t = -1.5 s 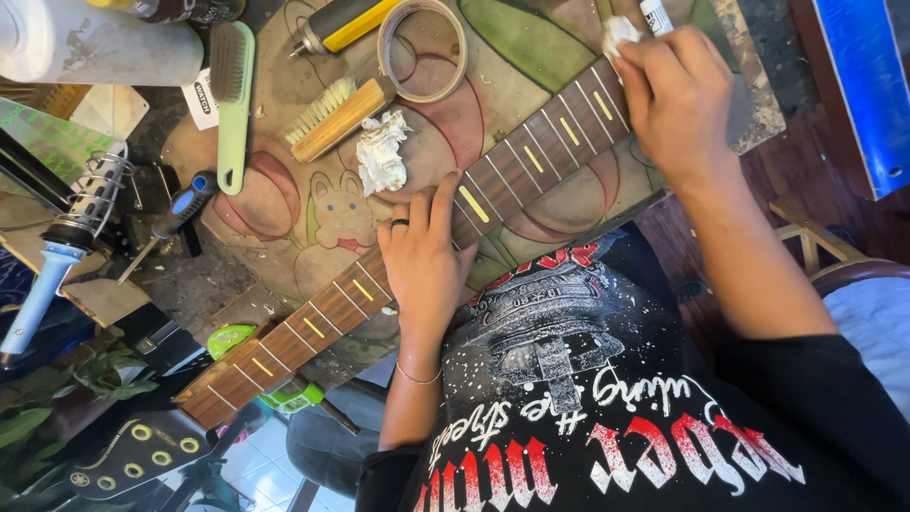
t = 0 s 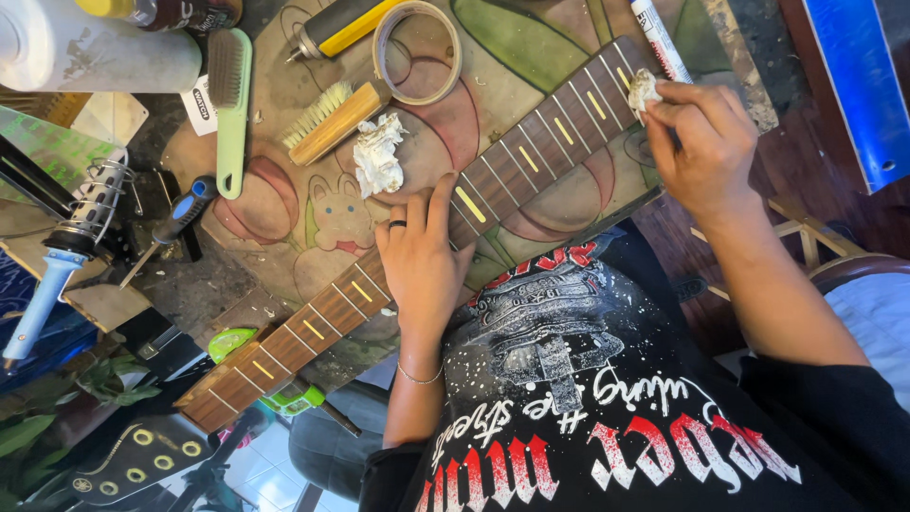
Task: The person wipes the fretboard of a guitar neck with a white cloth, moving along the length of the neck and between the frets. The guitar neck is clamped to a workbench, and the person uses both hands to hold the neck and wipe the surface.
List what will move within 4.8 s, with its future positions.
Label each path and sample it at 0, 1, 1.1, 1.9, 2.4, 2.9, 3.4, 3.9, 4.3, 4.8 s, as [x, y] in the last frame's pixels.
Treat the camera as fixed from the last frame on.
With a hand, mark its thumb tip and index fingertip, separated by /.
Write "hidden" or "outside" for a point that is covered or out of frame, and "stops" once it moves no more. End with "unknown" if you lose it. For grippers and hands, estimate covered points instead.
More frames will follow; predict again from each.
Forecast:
small crumpled white cloth: [643, 91] [690, 72] [674, 72] [632, 47] [666, 107] [600, 27] [572, 105] [595, 141] [565, 87] [609, 156]
right hand: [645, 104]/[653, 109] [682, 94]/[700, 89] [667, 90]/[693, 71] [629, 49]/[630, 31] [662, 111]/[661, 93] [604, 37]/[603, 28] [570, 106]/[561, 89] [592, 146]/[584, 134] [564, 95]/[564, 82] [602, 156]/[607, 146]

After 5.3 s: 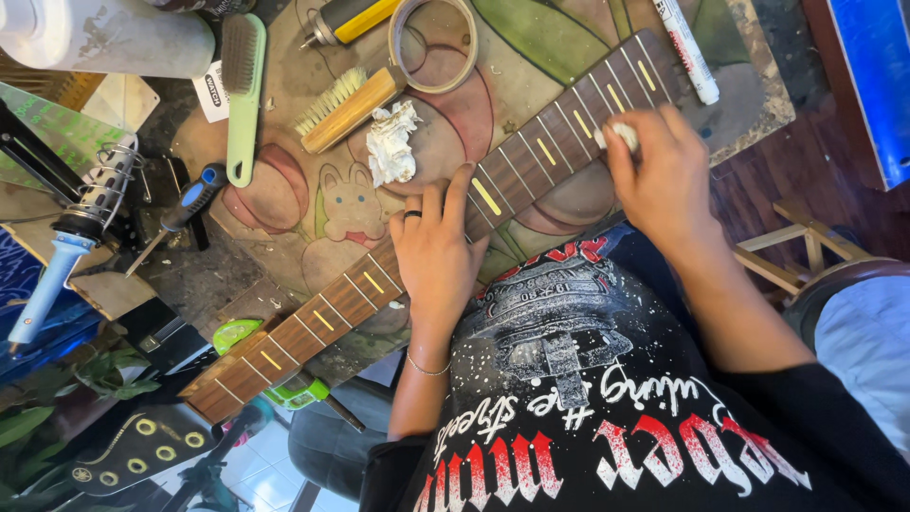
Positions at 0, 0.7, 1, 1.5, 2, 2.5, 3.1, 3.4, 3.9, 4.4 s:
small crumpled white cloth: [619, 137] [540, 122] [541, 147] [523, 137] [596, 78] [561, 14] stops
right hand: [608, 132]/[613, 122] [538, 125]/[530, 112] [539, 145]/[530, 133] [527, 132]/[513, 125] [588, 89]/[586, 64] [548, 127]/[555, 80] [540, 103]/[559, 93] [601, 72]/[589, 83] [571, 115]/[580, 83] [561, 84]/[577, 74]

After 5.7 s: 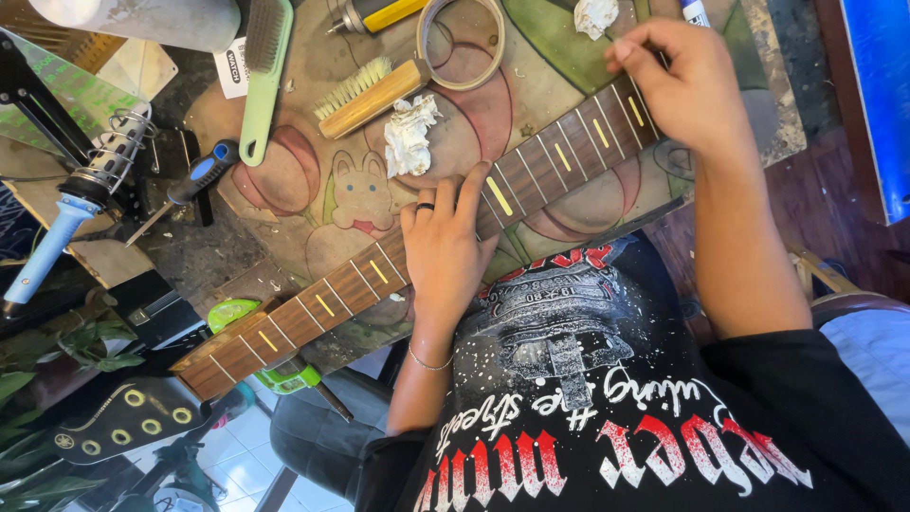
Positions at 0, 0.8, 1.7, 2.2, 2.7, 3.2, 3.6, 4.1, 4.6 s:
left hand: [494, 236]/[483, 166] [494, 237]/[483, 166] [495, 238]/[483, 165] [494, 238]/[482, 166] [493, 239]/[482, 166] [491, 233]/[462, 159] [445, 288]/[384, 246] [340, 324]/[284, 319] [276, 336]/[230, 329]
right hand: [619, 51]/[610, 58] [607, 108]/[606, 74] [602, 99]/[603, 82] [598, 126]/[585, 105] [596, 146]/[582, 121] [525, 218]/[525, 158] [512, 217]/[519, 149] [482, 240]/[502, 166] [442, 265]/[442, 202]

